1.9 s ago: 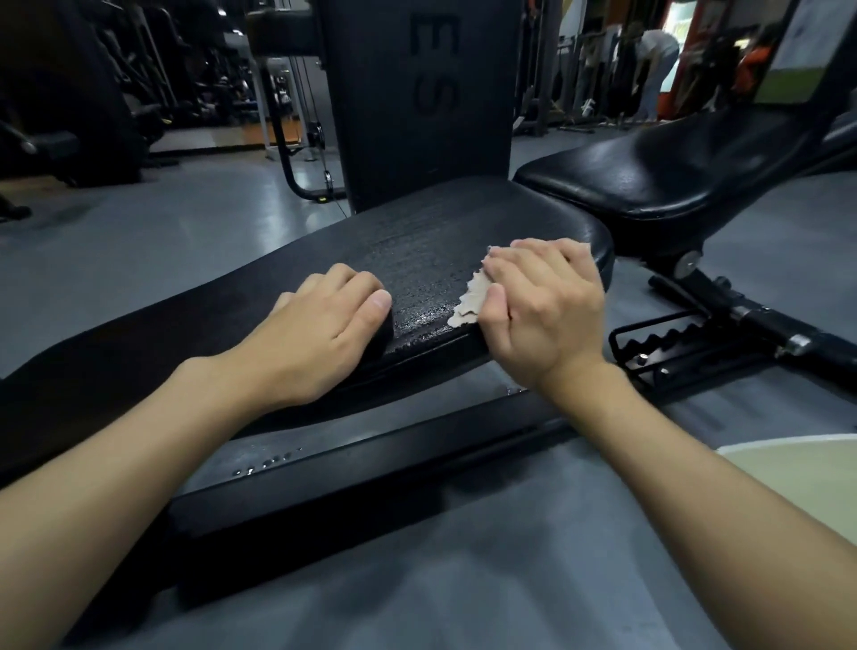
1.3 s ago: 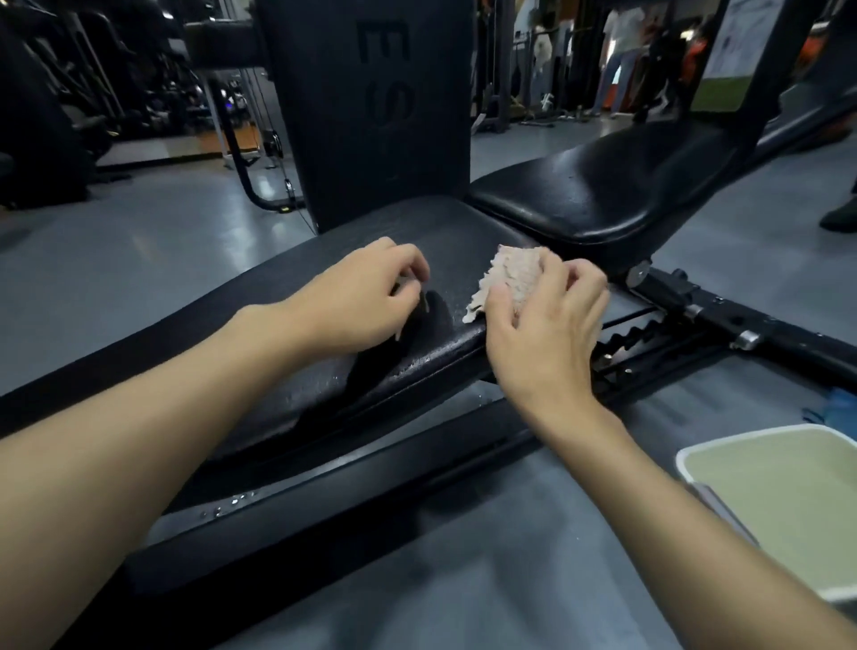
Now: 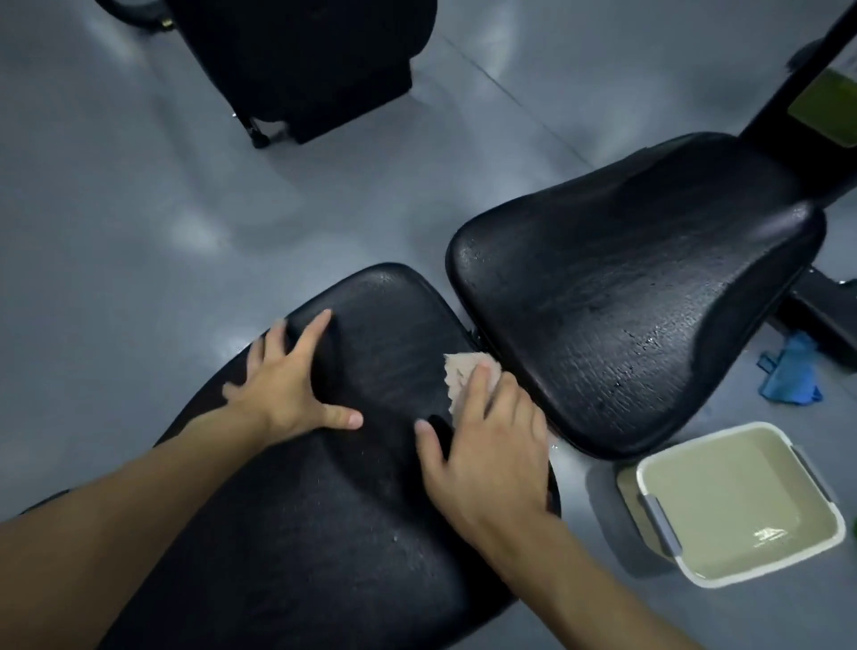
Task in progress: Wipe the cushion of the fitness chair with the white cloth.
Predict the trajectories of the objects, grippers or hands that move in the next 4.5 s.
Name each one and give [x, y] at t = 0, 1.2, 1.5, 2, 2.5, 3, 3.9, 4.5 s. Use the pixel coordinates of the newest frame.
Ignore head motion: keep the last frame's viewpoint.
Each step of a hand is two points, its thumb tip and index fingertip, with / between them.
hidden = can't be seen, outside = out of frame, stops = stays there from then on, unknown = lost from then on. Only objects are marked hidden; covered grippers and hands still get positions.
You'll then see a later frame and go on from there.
white cloth: [473, 379] [392, 269] [370, 267] [295, 305] [242, 343] [228, 362] [147, 439] [92, 490]
left hand: [368, 419]/[335, 305] [343, 399]/[292, 302] [339, 391]/[275, 316] [265, 419]/[208, 360] [218, 461]/[170, 403] [190, 483]/[150, 426] [95, 587]/[36, 525] [66, 625]/[9, 558]
right hand: [429, 414]/[495, 370] [372, 289]/[406, 264] [327, 283]/[356, 273] [252, 323]/[296, 319] [198, 368]/[249, 362] [172, 381]/[233, 371] [134, 425]/[200, 418] [50, 515]/[111, 492]

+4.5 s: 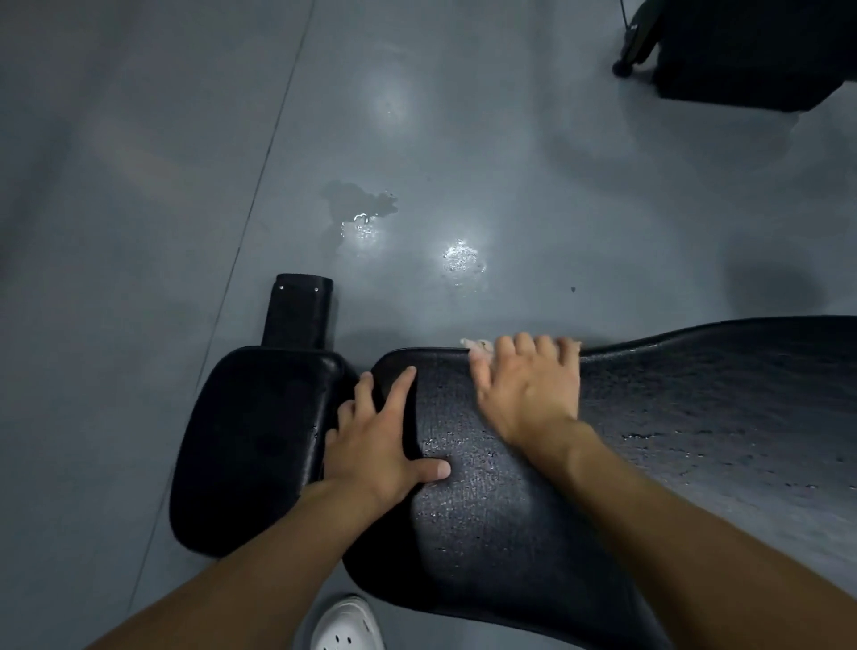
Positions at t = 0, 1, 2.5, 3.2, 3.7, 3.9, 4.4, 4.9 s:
white cloth: [509, 350] [435, 354] [334, 474] [265, 531] [287, 437] [300, 353] [248, 528] [278, 410]
left hand: [451, 465]/[410, 360] [407, 472]/[377, 378] [293, 489]/[306, 436] [218, 473]/[247, 441] [219, 518]/[234, 454] [217, 520]/[233, 453] [210, 502]/[228, 452] [203, 559]/[214, 471]
right hand: [478, 350]/[500, 358] [431, 362]/[447, 357] [324, 477]/[344, 463] [265, 554]/[250, 501] [267, 449]/[292, 400] [284, 360]/[315, 331] [209, 574]/[248, 469] [253, 427]/[263, 377]

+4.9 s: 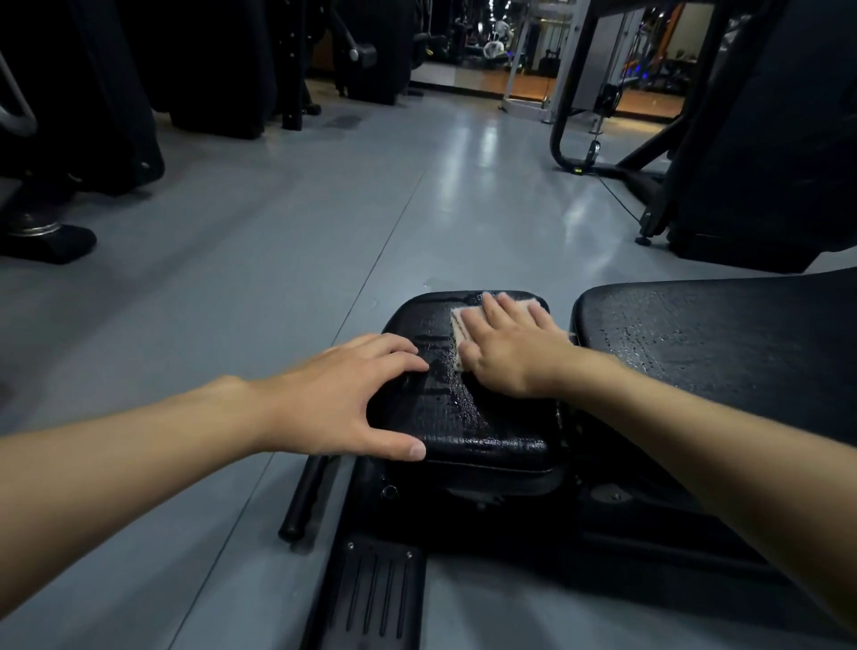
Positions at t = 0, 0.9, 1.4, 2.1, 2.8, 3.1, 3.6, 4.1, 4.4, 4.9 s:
white cloth: [485, 331] [453, 391] [435, 316] [423, 321] [409, 423] [426, 324] [421, 316] [498, 315] [411, 344] [453, 365]
left hand: [430, 449]/[436, 357] [402, 455]/[397, 363] [402, 455]/[394, 358] [399, 456]/[368, 357] [386, 458]/[362, 340] [385, 465]/[366, 340] [399, 459]/[390, 362] [397, 455]/[395, 358] [399, 457]/[373, 347] [400, 461]/[377, 363]
right hand: [464, 336]/[466, 305] [431, 405]/[417, 364] [420, 320]/[415, 298] [403, 324]/[395, 303] [426, 495]/[378, 421] [450, 298]/[436, 313] [387, 325]/[390, 301] [485, 312]/[493, 284] [369, 364]/[368, 324] [406, 379]/[412, 331]

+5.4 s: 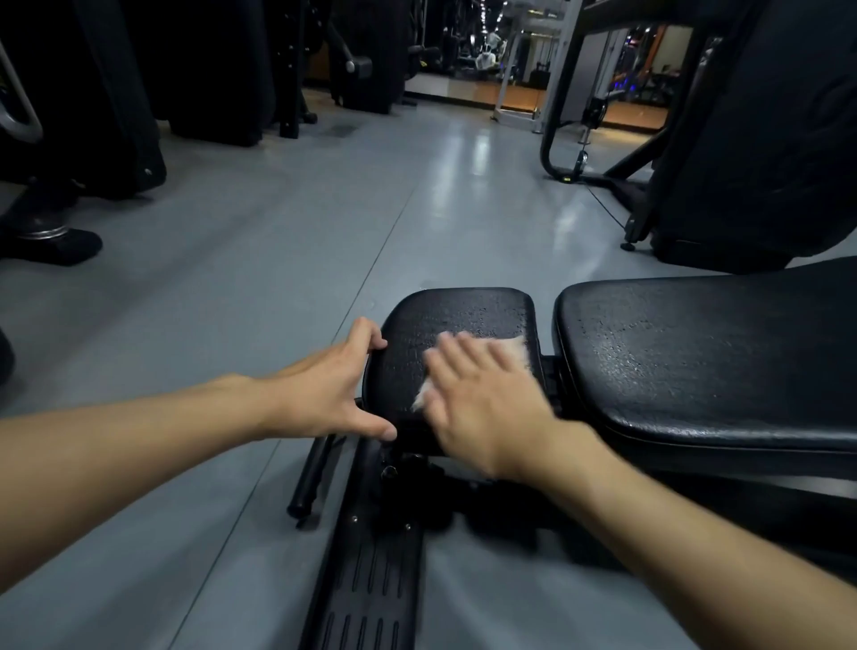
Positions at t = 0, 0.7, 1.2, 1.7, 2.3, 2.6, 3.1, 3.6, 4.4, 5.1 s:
white cloth: [471, 370] [510, 337] [500, 306] [524, 331] [514, 301] [511, 297] [452, 292] [404, 332] [411, 405] [462, 405]
left hand: [403, 438]/[385, 353] [450, 376]/[458, 349] [458, 305]/[472, 309] [544, 296]/[551, 302] [512, 282]/[501, 299] [507, 282]/[493, 300] [445, 284]/[432, 296] [405, 332]/[391, 332] [400, 438]/[426, 376] [455, 437]/[476, 375]
right hand: [426, 390]/[434, 352] [505, 340]/[542, 327] [501, 305]/[529, 307] [537, 326]/[558, 320] [506, 326]/[521, 315] [508, 332]/[522, 309] [513, 325]/[518, 302] [501, 358]/[499, 325] [537, 366]/[531, 359] [563, 337]/[551, 323]

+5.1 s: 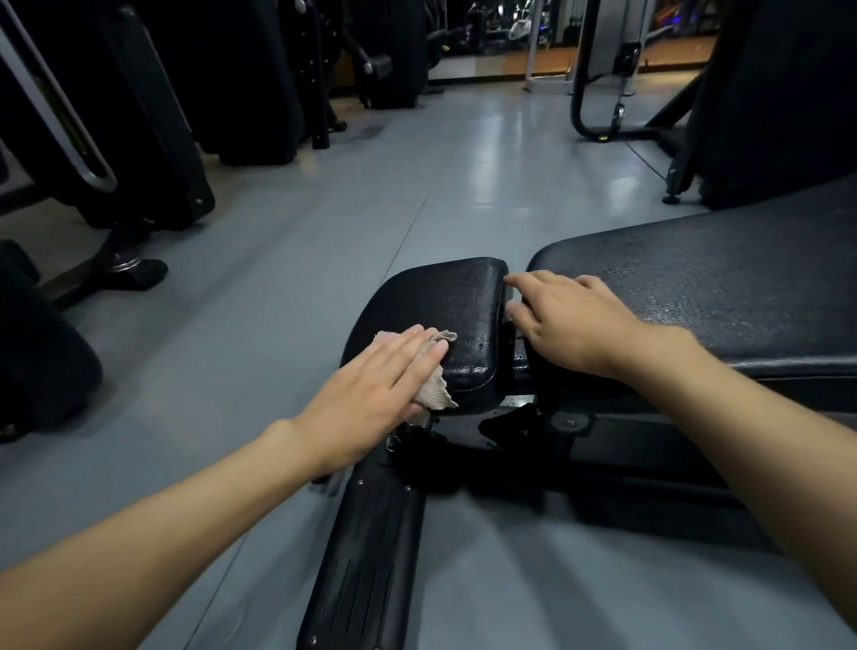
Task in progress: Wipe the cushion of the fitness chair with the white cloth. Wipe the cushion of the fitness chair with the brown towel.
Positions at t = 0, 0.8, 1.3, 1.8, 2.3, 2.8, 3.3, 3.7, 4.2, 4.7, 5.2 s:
white cloth: [422, 367] [495, 378] [482, 271] outside hidden hidden hidden hidden hidden hidden hidden
left hand: [417, 397]/[433, 339] [492, 391]/[510, 366] [467, 232]/[484, 248] outside unknown
right hand: [512, 295]/[510, 284] [554, 300]/[524, 257] [515, 257]/[494, 260] outside unknown

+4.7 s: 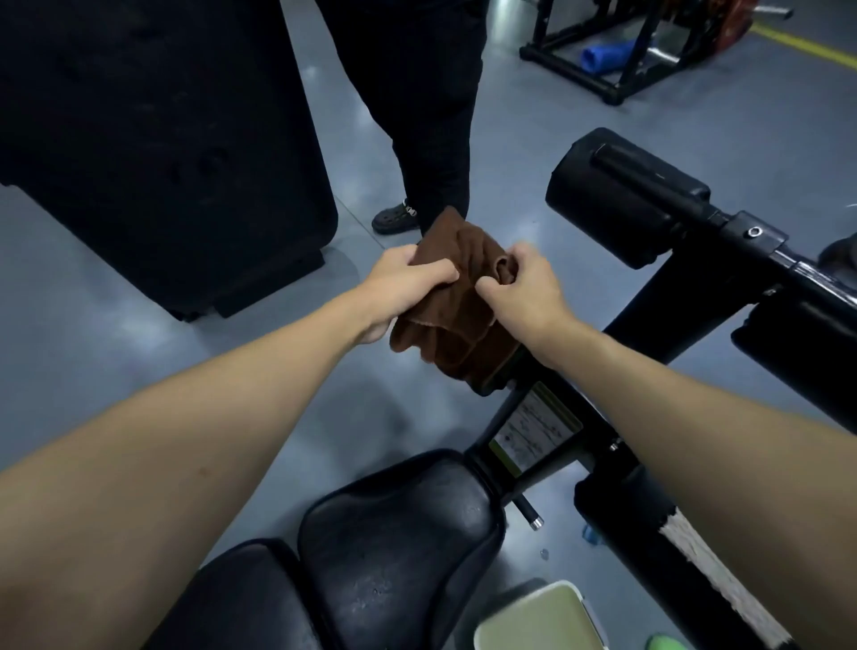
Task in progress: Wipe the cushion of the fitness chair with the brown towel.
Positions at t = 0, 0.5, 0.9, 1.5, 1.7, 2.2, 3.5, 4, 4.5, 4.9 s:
brown towel: [457, 302] [429, 454] [431, 533] [436, 457] [459, 494] [449, 445] [452, 449] [462, 535] [431, 453] [446, 534]
left hand: [456, 273]/[449, 274] [429, 484]/[413, 449] [361, 564]/[361, 531] [386, 553]/[377, 521] [402, 569]/[388, 535] [422, 580]/[404, 532] [417, 620]/[394, 544] [410, 621]/[389, 558] [390, 639]/[378, 580] [388, 633]/[375, 576]
right hand: [482, 278]/[492, 274] [441, 485]/[456, 430] [404, 560]/[416, 497] [391, 518]/[387, 485] [422, 560]/[420, 520] [414, 490]/[415, 459] [411, 501]/[405, 472] [437, 621]/[425, 572] [380, 514]/[375, 483] [411, 621]/[394, 575]

